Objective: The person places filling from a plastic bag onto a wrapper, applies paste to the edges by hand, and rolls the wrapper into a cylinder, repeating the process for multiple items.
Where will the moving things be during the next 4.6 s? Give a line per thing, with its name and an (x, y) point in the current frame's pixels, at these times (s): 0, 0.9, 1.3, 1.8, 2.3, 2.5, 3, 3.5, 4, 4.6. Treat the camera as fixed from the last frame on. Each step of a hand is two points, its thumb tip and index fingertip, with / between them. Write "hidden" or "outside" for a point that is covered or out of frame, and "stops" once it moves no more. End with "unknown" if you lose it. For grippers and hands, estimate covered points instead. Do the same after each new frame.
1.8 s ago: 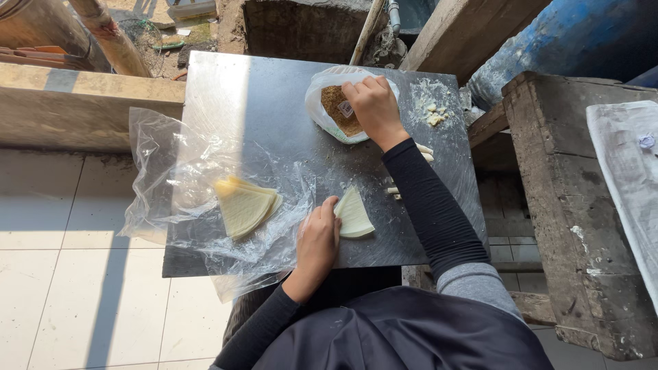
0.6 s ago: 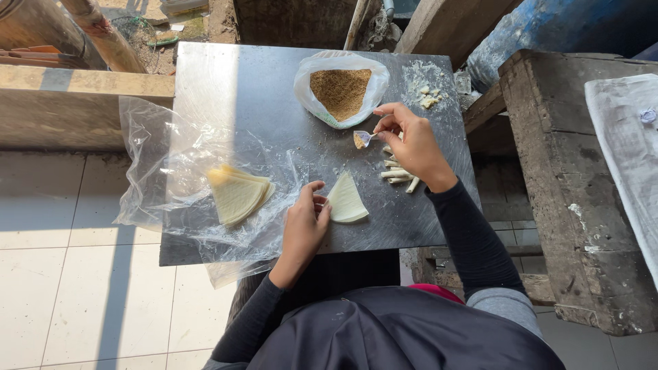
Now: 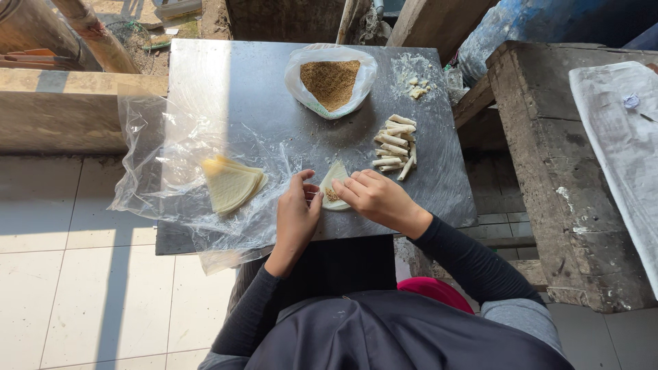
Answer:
small plastic spoon: (333, 192) (338, 101) stops
left hand: (319, 193)/(311, 172) (329, 192)/(315, 165) (329, 189)/(316, 163) (329, 189)/(318, 162) (330, 188)/(318, 162) (326, 187)/(317, 163) (328, 194)/(330, 175) (332, 189)/(331, 168) (333, 195)/(338, 182) (329, 197)/(337, 182)
right hand: (349, 195)/(335, 180) (353, 174)/(347, 149) (353, 195)/(345, 178) (355, 200)/(343, 178) (343, 191)/(337, 173) (337, 192)/(335, 171) (338, 208)/(340, 170) (342, 187)/(344, 162) (357, 176)/(346, 156) (352, 164)/(334, 159)

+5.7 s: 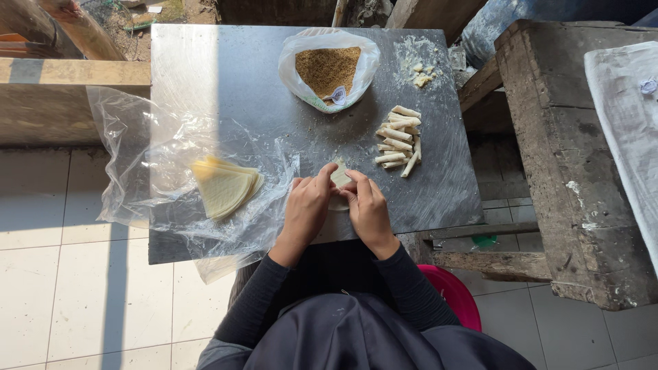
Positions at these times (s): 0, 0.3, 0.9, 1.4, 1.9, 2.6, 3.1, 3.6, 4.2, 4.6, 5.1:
pale pastry wrapper: (338, 202) (338, 202) (338, 202) (338, 202) (338, 202) (338, 202) (338, 202) (338, 202) (338, 202) (332, 185) (336, 209)
left hand: (333, 187)/(333, 165) (337, 185)/(328, 162) (332, 182)/(330, 165) (332, 174)/(334, 163) (332, 177)/(329, 163) (338, 190)/(335, 171) (334, 172)/(322, 152) (321, 184)/(312, 157) (328, 192)/(318, 167) (331, 199)/(330, 174) (326, 215)/(312, 185)
right hand: (345, 188)/(348, 170) (341, 187)/(346, 162) (340, 185)/(343, 161) (342, 179)/(347, 158) (341, 175)/(345, 157) (343, 183)/(349, 162) (339, 170)/(358, 140) (346, 178)/(342, 153) (369, 153)/(344, 144) (363, 154)/(341, 146) (351, 163)/(331, 159)

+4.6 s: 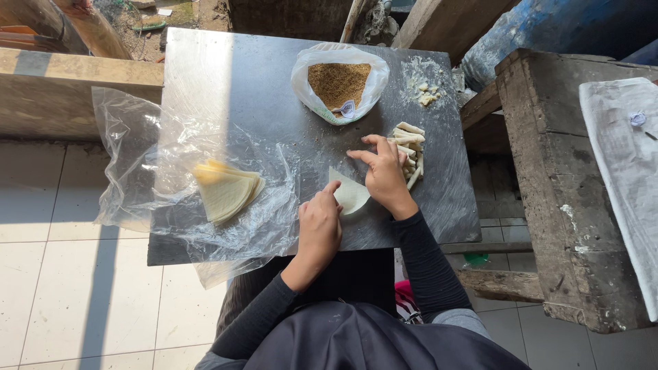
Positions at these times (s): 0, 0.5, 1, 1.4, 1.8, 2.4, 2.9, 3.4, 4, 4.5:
small plastic spoon: (347, 108) (347, 108) (347, 108) (347, 108) (347, 108) (335, 105) (342, 99) (344, 97) (346, 95) (348, 191)
pale pastry wrapper: (349, 192) (349, 216) (348, 202) stops
left hand: (337, 206)/(338, 181) (331, 222)/(319, 191) (327, 201)/(315, 174) (327, 200)/(315, 174) (325, 201)/(312, 175) (324, 202)/(311, 174) (326, 202)/(313, 176) (330, 202)/(312, 174) (328, 207)/(309, 175) (329, 210)/(311, 179)
right hand: (369, 164)/(349, 155) (357, 171)/(338, 167) (372, 182)/(349, 172) (360, 181)/(349, 170) (370, 120)/(364, 99) (336, 101)/(329, 81) (347, 82)/(340, 73) (342, 92)/(335, 86) (355, 87)/(353, 69) (356, 183)/(349, 164)

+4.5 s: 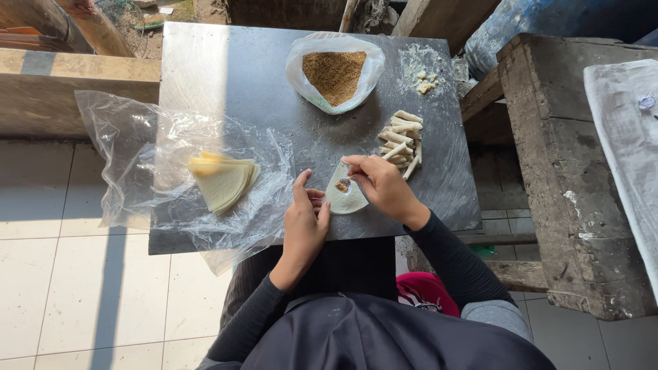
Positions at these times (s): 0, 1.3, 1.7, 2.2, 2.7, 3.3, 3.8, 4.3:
small plastic spoon: (343, 184) (334, 79) stops
pale pastry wrapper: (344, 193) (345, 192) (345, 192) (346, 184) (343, 185) (344, 180) (339, 176) (339, 176)
left hand: (326, 204)/(307, 173) (338, 202)/(321, 169) (338, 202)/(326, 171) (342, 202)/(333, 169) (337, 210)/(341, 183) (339, 197)/(341, 175) (333, 189)/(335, 165) (335, 189)/(327, 172)
right hand: (352, 176)/(344, 156) (354, 89)/(359, 71) (364, 202)/(371, 186) (348, 204)/(351, 187) (346, 214)/(349, 177) (347, 195)/(351, 169) (341, 188)/(341, 159) (342, 188)/(346, 164)

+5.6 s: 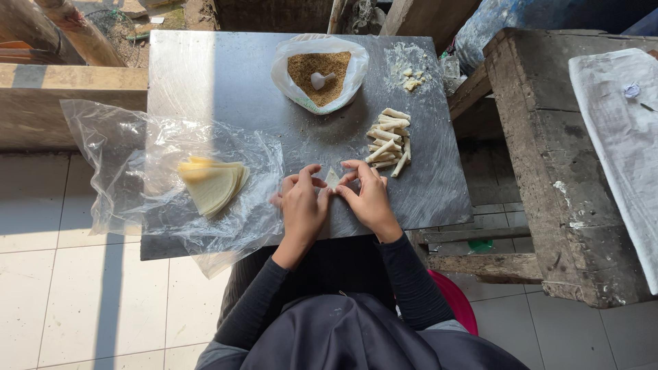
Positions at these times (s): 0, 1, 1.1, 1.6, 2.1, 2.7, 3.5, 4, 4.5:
pale pastry wrapper: (332, 181) (332, 187) (333, 189) (327, 186) (321, 181) (332, 178) (347, 174) (347, 174) (354, 157)
pale pastry wrapper: hidden hidden hidden hidden hidden hidden (215, 174) (216, 175) (248, 165)
left hand: (325, 191)/(317, 169) (325, 190)/(324, 176) (327, 197)/(324, 181) (329, 176)/(315, 152) (318, 192)/(316, 173) (235, 189)/(219, 168) (224, 182)/(207, 163) (223, 183)/(206, 161) (241, 163)/(222, 142)
right hand: (338, 185)/(342, 165) (337, 190)/(340, 169) (338, 190)/(343, 168) (331, 171)/(346, 149) (329, 185)/(323, 165) (375, 152)/(374, 142) (413, 83)/(402, 74) (408, 85)/(401, 73) (360, 164)/(365, 138)

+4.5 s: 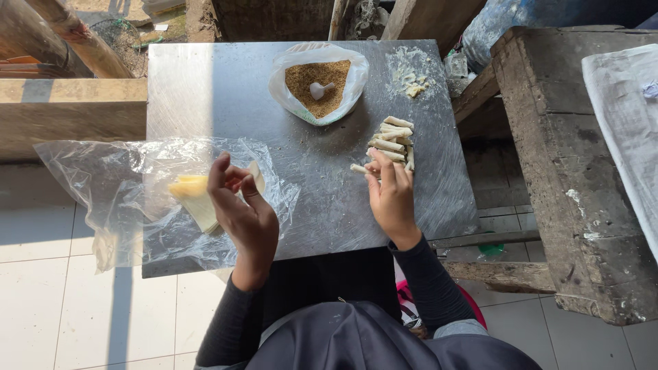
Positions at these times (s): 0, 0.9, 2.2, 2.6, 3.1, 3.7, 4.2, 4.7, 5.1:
small plastic spoon: (320, 89) (320, 89) (320, 89) (320, 89) (320, 89) (320, 89) (318, 92) (331, 111) (315, 105)
pale pastry wrapper: (361, 170) (348, 197) (376, 175) hidden hidden hidden hidden hidden hidden
pale pastry wrapper: (252, 180) (322, 203) (327, 195) (332, 211) stops
left hand: (245, 178)/(226, 158) (342, 227)/(351, 203) (341, 214)/(338, 190) (326, 218)/(318, 197) (326, 223)/(317, 201) (326, 223)/(317, 203) (315, 219)/(312, 201) stops
right hand: (367, 175)/(372, 150) (361, 198)/(365, 172) (378, 191)/(369, 169) (358, 191)/(335, 183) (343, 193)/(324, 184) (358, 170)/(335, 157) (330, 84)/(318, 77) (334, 97)/(327, 86) (333, 85)/(327, 67)

